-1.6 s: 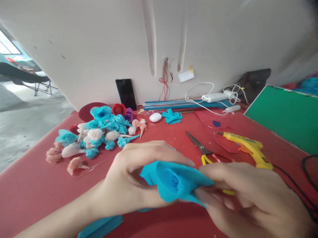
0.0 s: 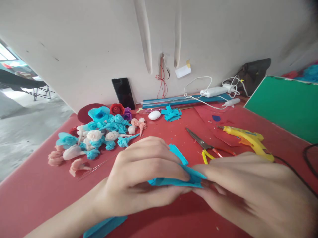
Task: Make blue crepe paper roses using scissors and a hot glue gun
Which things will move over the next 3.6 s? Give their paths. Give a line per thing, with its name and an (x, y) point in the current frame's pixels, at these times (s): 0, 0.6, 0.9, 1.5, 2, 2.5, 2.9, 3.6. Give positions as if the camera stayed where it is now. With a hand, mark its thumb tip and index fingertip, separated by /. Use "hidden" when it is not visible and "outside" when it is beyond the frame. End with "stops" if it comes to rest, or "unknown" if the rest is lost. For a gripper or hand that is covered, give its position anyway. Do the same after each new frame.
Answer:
rolled blue crepe paper rose: (179, 178) (180, 175) (182, 175) (186, 177) (169, 155) (151, 130) (162, 142) (144, 125)
left hand: (191, 184)/(191, 181) (190, 181)/(191, 177) (189, 178)/(192, 174) (185, 185)/(188, 187) (176, 159)/(175, 159) (154, 137)/(155, 133) (166, 147)/(167, 147) (147, 131)/(148, 128)
right hand: (198, 179)/(214, 195) (212, 177)/(216, 199) (214, 173)/(216, 202) (219, 174)/(222, 197) (230, 158)/(217, 168) (225, 127)/(227, 128) (196, 143)/(187, 139) unknown

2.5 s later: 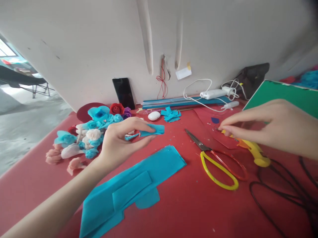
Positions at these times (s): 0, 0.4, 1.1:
rolled blue crepe paper rose: (151, 130) (161, 143) (143, 126)
left hand: (153, 137)/(155, 134) (165, 148)/(166, 148) (146, 131)/(147, 129)
right hand: (224, 129)/(225, 131) (194, 145)/(186, 140) unknown

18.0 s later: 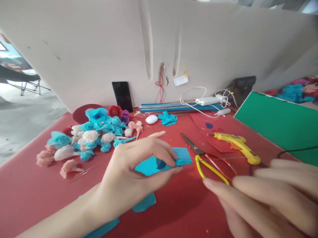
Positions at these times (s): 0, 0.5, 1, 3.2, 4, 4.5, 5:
rolled blue crepe paper rose: (174, 159) (178, 167) (183, 169) (189, 175) (188, 177) (189, 178) (186, 176)
left hand: (175, 166)/(175, 172) (175, 173)/(178, 181) (169, 180)/(182, 199) (173, 188)/(194, 197) unknown
right hand: (219, 195)/(206, 189) (211, 179)/(199, 182) (209, 178)/(196, 179) (201, 181)/(201, 193) (200, 180)/(199, 176) (195, 181)/(194, 175) (198, 184)/(197, 175)

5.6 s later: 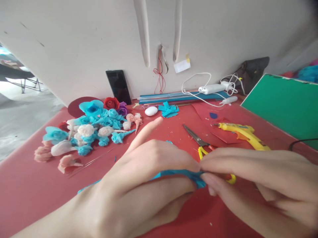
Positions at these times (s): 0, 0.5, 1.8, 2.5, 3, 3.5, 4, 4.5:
rolled blue crepe paper rose: (189, 177) (190, 180) (185, 176) (177, 172) (176, 169) (173, 163) (174, 163) (172, 157)
left hand: (192, 184)/(199, 190) (175, 182)/(193, 194) (173, 174)/(190, 187) (174, 174)/(188, 175) (184, 178)/(187, 148) (187, 176)/(188, 151) (187, 172)/(194, 169) (187, 166)/(184, 164)
right hand: (214, 174)/(205, 165) (218, 179)/(207, 184) (210, 174)/(198, 175) (207, 177)/(198, 175) (203, 174)/(194, 174) (199, 176)/(206, 190) (198, 172)/(195, 178) (196, 166)/(196, 182)

